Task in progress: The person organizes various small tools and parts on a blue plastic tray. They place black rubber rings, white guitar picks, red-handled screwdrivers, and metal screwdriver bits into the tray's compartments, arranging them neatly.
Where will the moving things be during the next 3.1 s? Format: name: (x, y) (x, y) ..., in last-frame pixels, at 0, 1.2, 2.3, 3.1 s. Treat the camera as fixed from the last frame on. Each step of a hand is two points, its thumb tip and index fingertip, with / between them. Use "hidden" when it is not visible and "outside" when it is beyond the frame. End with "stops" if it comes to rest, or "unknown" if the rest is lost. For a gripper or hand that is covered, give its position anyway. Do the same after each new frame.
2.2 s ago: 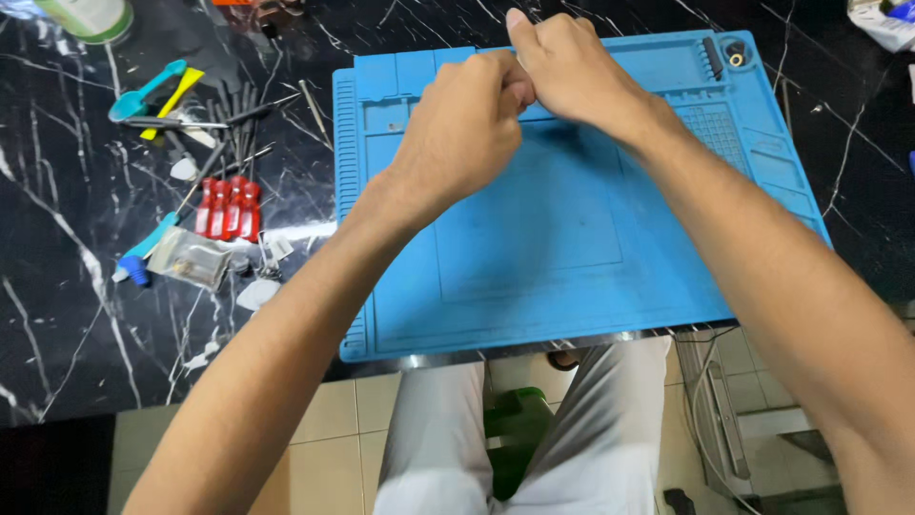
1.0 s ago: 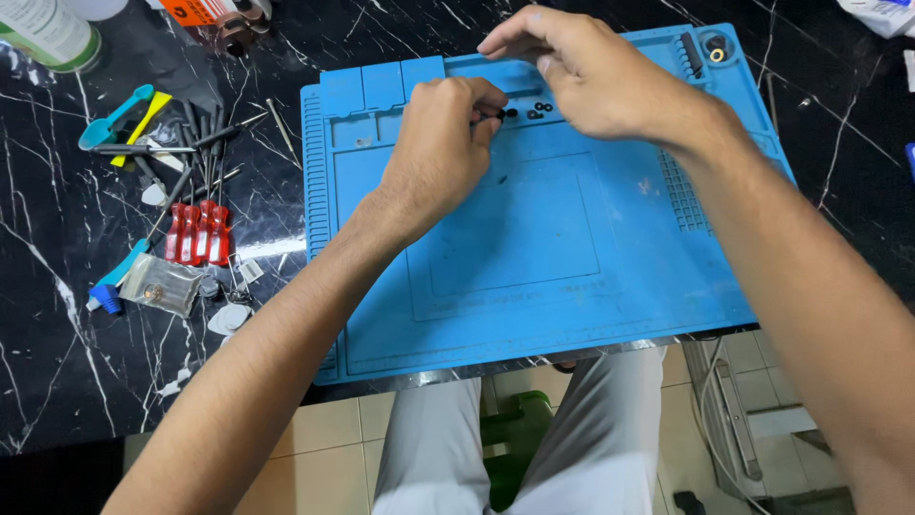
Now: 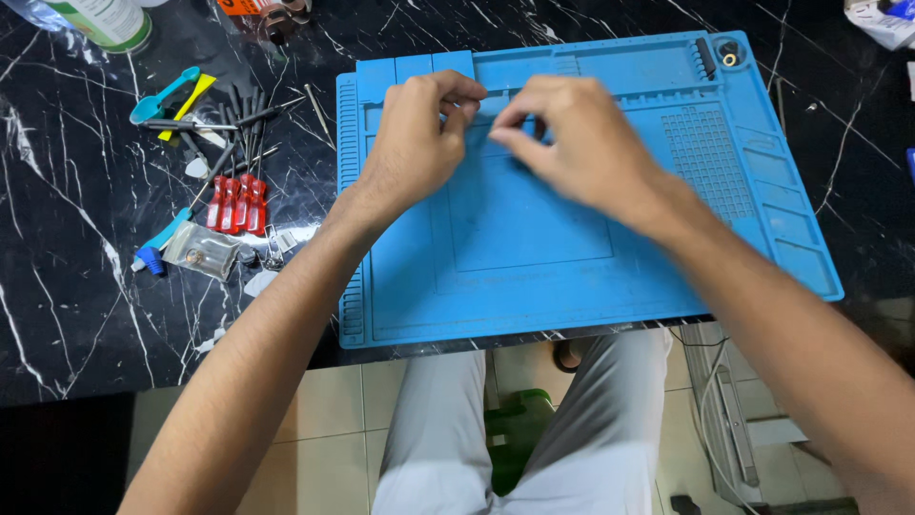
left hand: (458, 114)/(488, 107) (548, 152)/(535, 90) (481, 145)/(485, 96) (184, 262)/(207, 241)
right hand: (497, 144)/(498, 141) (609, 122)/(569, 91) (592, 123)/(543, 87) (321, 277)/(291, 257)

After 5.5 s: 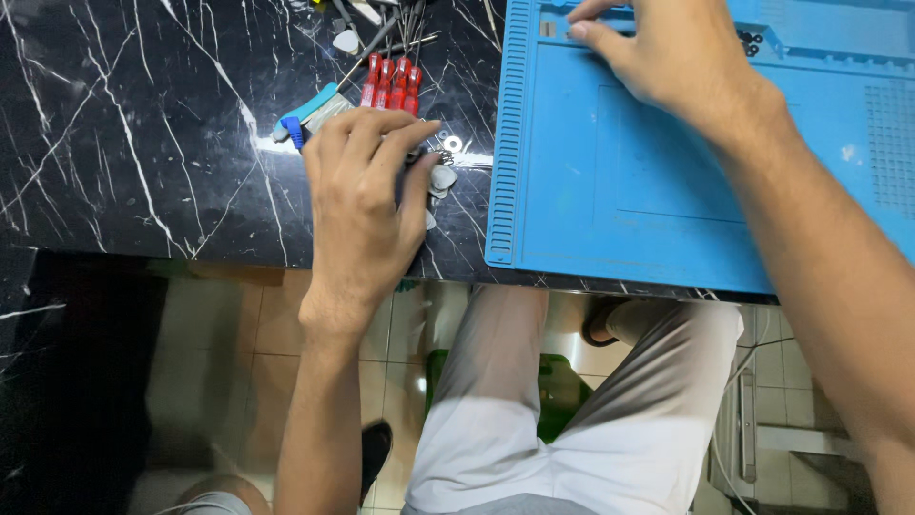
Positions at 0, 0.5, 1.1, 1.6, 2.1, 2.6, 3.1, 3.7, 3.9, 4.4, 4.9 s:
small silver washer: (452, 145) (452, 145) (452, 145) (452, 145) (452, 145) (452, 145) (448, 146) (617, 61) (743, 33) hidden hidden
left hand: (431, 164)/(436, 135) (558, 108)/(547, 30) (553, 95)/(540, 19) (519, 103)/(521, 26) (455, 70)/(470, 34) (413, 165)/(434, 147) (416, 153)/(444, 140) (471, 161)/(485, 144) (517, 157)/(527, 139) (441, 159)/(467, 128) (423, 191)/(418, 163)

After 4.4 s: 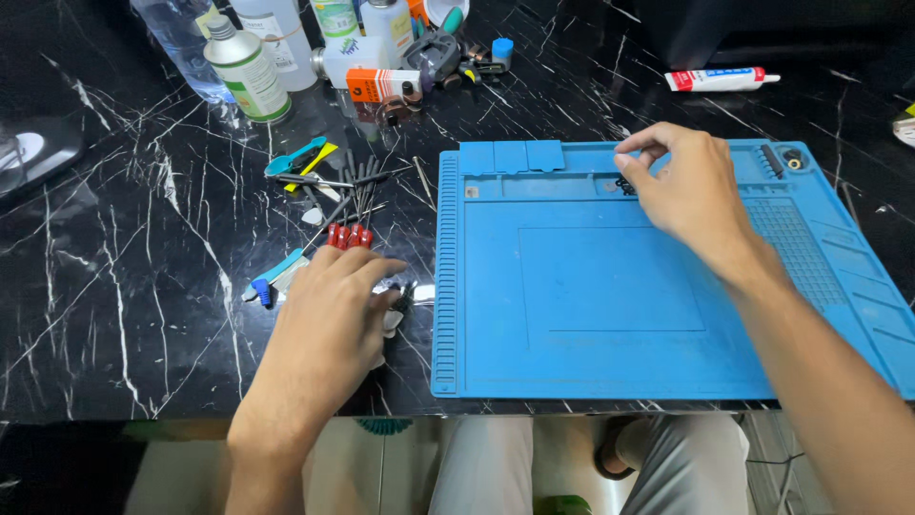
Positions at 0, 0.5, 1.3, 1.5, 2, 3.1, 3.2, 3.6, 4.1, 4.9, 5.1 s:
small metal clip: hidden hidden hidden hidden hidden (444, 288) (450, 282) (512, 182) (505, 186) (493, 193) (493, 193)
left hand: (387, 304)/(409, 276) (374, 333)/(370, 309) (348, 314)/(349, 306) (351, 311)/(346, 313) (349, 274)/(353, 273) (432, 286)/(429, 257) (418, 285)/(423, 255) (350, 292)/(356, 268) (354, 335)/(362, 299) (346, 330)/(348, 334) (333, 320)/(342, 312)
right hand: (619, 169)/(616, 165) (415, 294)/(412, 286) (407, 293)/(410, 294) (416, 292)/(425, 293) (626, 193)/(626, 198) (453, 306)/(437, 288) (458, 301)/(445, 284) (516, 196)/(515, 184) (452, 253)/(448, 237) (414, 293)/(420, 293) (424, 278)/(430, 278)

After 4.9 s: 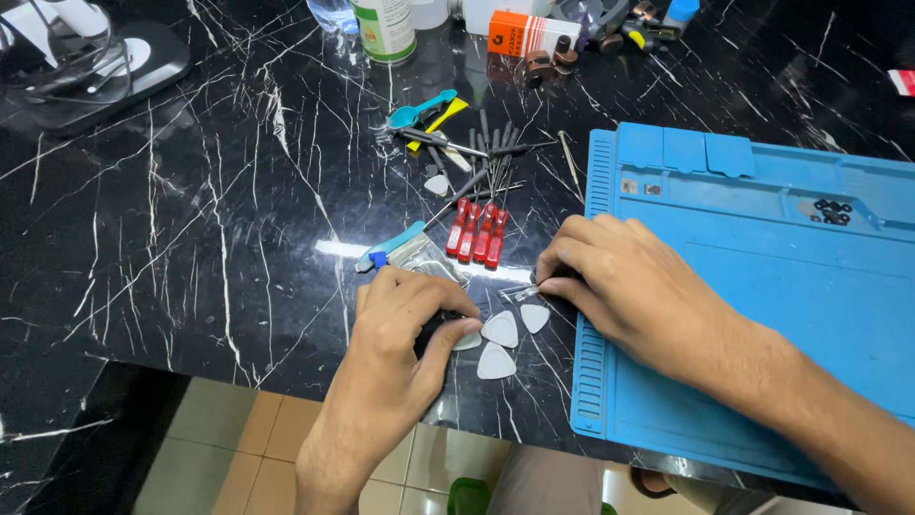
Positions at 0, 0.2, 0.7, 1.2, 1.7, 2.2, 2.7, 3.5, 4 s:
left hand: (473, 328)/(475, 333) (464, 315)/(473, 307) (453, 308)/(471, 291) (446, 308)/(463, 289) (448, 310)/(465, 294) (498, 326)/(507, 302) (519, 368)/(530, 337) (546, 415)/(533, 407) (526, 349)/(515, 331)
right hand: (544, 294)/(548, 294) (559, 278)/(562, 279) (492, 315)/(479, 323) (485, 319)/(494, 324) (497, 313)/(516, 314) (830, 205)/(832, 208) (722, 273)/(719, 252) (543, 320)/(548, 312) (527, 327)/(538, 307)

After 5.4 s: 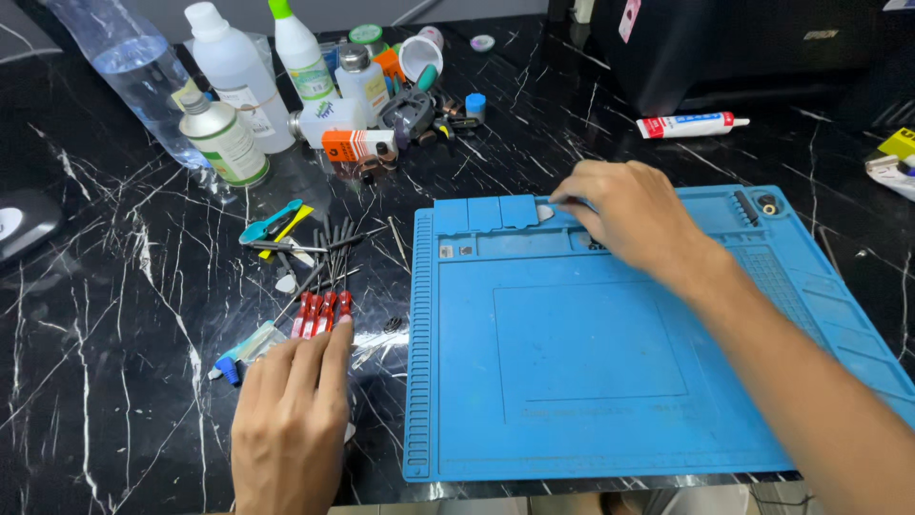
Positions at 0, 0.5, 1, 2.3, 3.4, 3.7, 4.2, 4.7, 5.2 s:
small white guitar pick: (545, 212) (559, 199) (549, 213) stops
white guitar pick: (339, 433) (339, 433) (339, 433) (339, 433) (346, 424) (355, 410) (353, 419) (362, 395) (399, 356)
white guitar pick: (307, 415) (307, 415) (307, 415) (307, 415) (312, 413) (321, 412) (336, 400) (355, 384) (399, 348)
left hand: (333, 360)/(347, 324) (546, 199)/(558, 183) (531, 204)/(546, 179) (524, 226)/(535, 197) (333, 418)/(316, 411) (340, 421)/(314, 416) (332, 425)/(317, 413) (347, 406)/(353, 391) (292, 361)/(293, 342)
right hand: (566, 213)/(556, 205) (587, 194)/(581, 191) (581, 207)/(572, 199) (594, 226)/(567, 210) (349, 444)/(363, 417) (361, 429)/(362, 399) (363, 425)/(373, 413) (383, 397)/(391, 389) (408, 363)/(419, 330)

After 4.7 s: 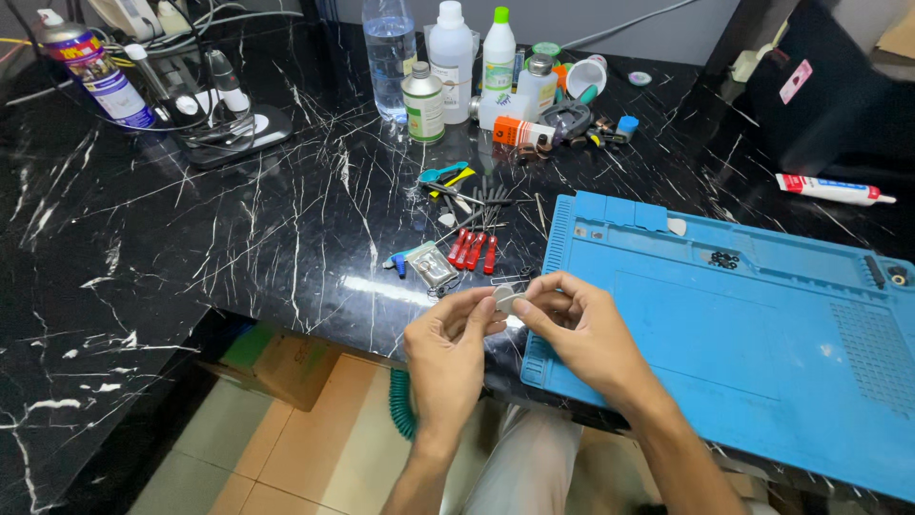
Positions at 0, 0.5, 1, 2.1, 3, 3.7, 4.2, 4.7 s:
white guitar pick: (510, 302) (541, 286) (509, 256) (556, 256) (765, 220) (720, 222) (704, 224) (715, 225)
white guitar pick: (502, 296) (537, 284) (506, 255) (552, 254) (758, 219) (711, 224) (697, 226) (709, 226)
small white triangular pick: (448, 219) (448, 219) hidden hidden (701, 227) (689, 231) (675, 231) hidden
left hand: (493, 308)/(497, 302) (453, 269)/(456, 256) (455, 227)/(448, 222) (471, 223)/(462, 223) (700, 230)/(708, 226) (679, 233)/(678, 231) (670, 237)/(668, 227) (673, 237)/(669, 231)
right hand: (518, 313)/(523, 311) (543, 295)/(554, 277) (514, 263)/(522, 248) (560, 262)/(569, 247) (758, 231)/(768, 216) (725, 233)/(723, 215) (708, 231)/(705, 224) (717, 230)/(717, 223)

